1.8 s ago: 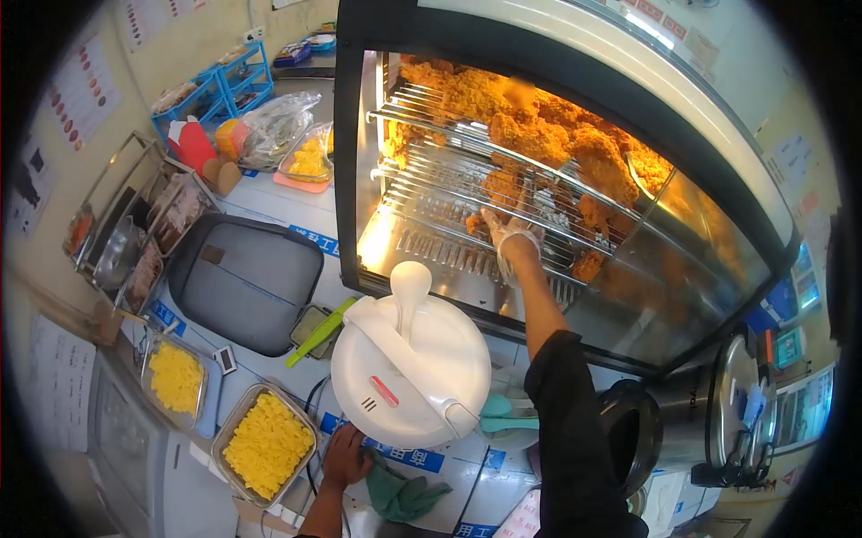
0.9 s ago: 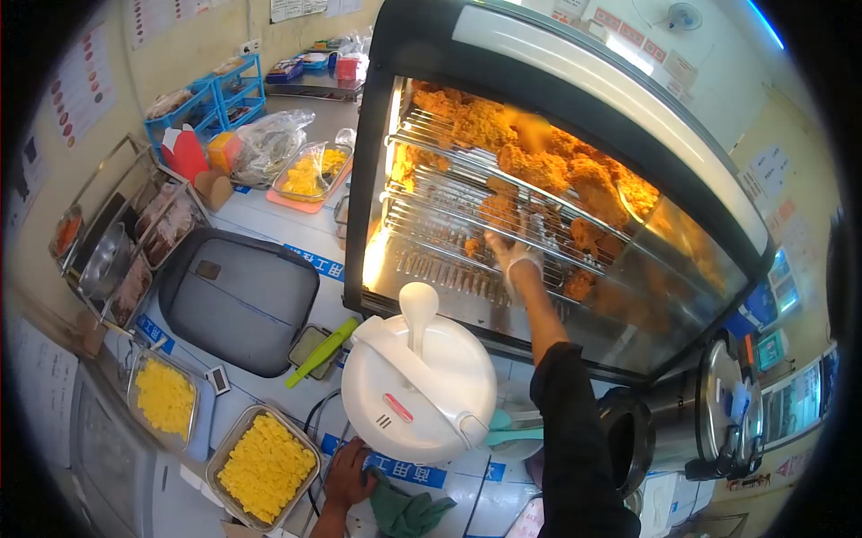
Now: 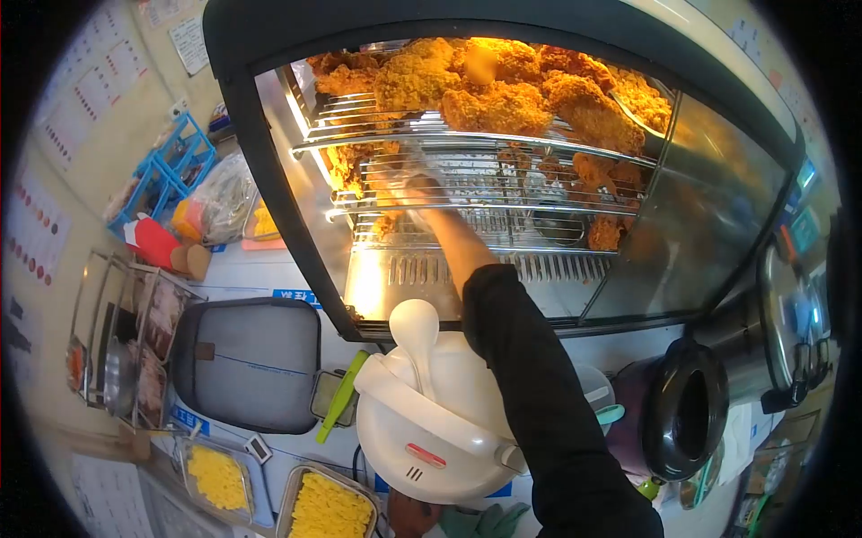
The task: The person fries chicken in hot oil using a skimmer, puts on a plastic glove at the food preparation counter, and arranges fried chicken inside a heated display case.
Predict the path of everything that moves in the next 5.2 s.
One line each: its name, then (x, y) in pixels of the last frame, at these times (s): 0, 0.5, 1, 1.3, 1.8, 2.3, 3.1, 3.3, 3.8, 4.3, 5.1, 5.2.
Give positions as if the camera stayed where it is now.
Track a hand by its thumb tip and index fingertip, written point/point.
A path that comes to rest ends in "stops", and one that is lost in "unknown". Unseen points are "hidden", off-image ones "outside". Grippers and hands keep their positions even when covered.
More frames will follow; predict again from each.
fried chicken piece: (591, 172) (591, 172) (571, 167) (557, 164) (532, 159) (518, 163) (500, 170) stops
right hand: (388, 160)/(388, 143) (423, 221)/(440, 184) (543, 187)/(547, 164) (554, 168)/(567, 167) (532, 146)/(544, 134) (533, 142)/(546, 128) (547, 167)/(566, 150) (537, 161)/(555, 144) (514, 138)/(531, 129) (527, 145)/(542, 141) (530, 161)/(547, 156) (548, 161)/(556, 145)

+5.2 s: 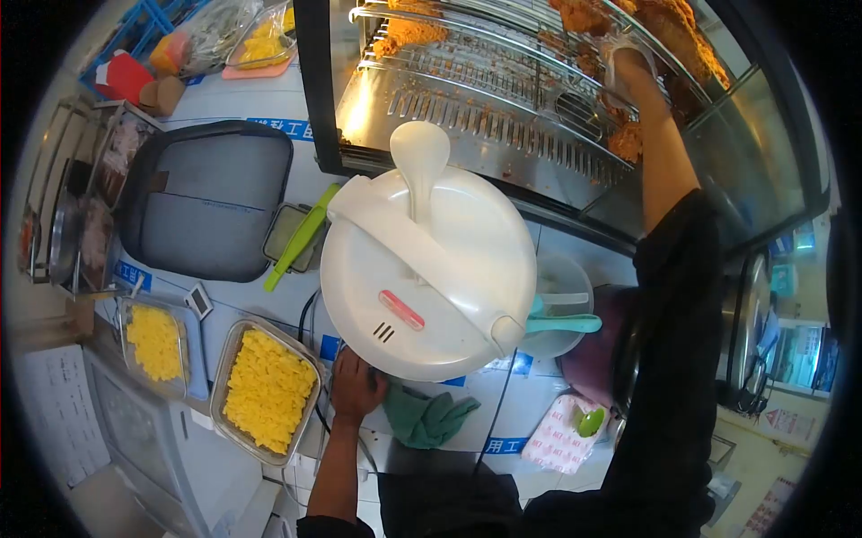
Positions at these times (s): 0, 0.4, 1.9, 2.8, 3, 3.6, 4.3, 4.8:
right hand: (593, 58)/(605, 50) (571, 32)/(592, 20) (580, 25)/(594, 24) (575, 21)/(577, 13) (580, 53)/(599, 57) (591, 130)/(609, 111) outside (605, 102)/(611, 85)

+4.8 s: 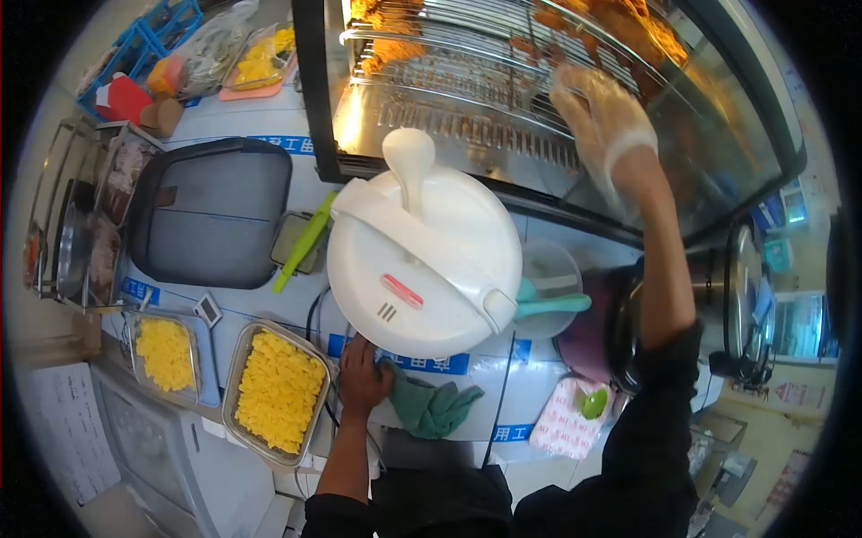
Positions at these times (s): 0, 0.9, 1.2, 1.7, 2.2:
right hand: (560, 94)/(567, 79) (490, 388)/(503, 364) stops

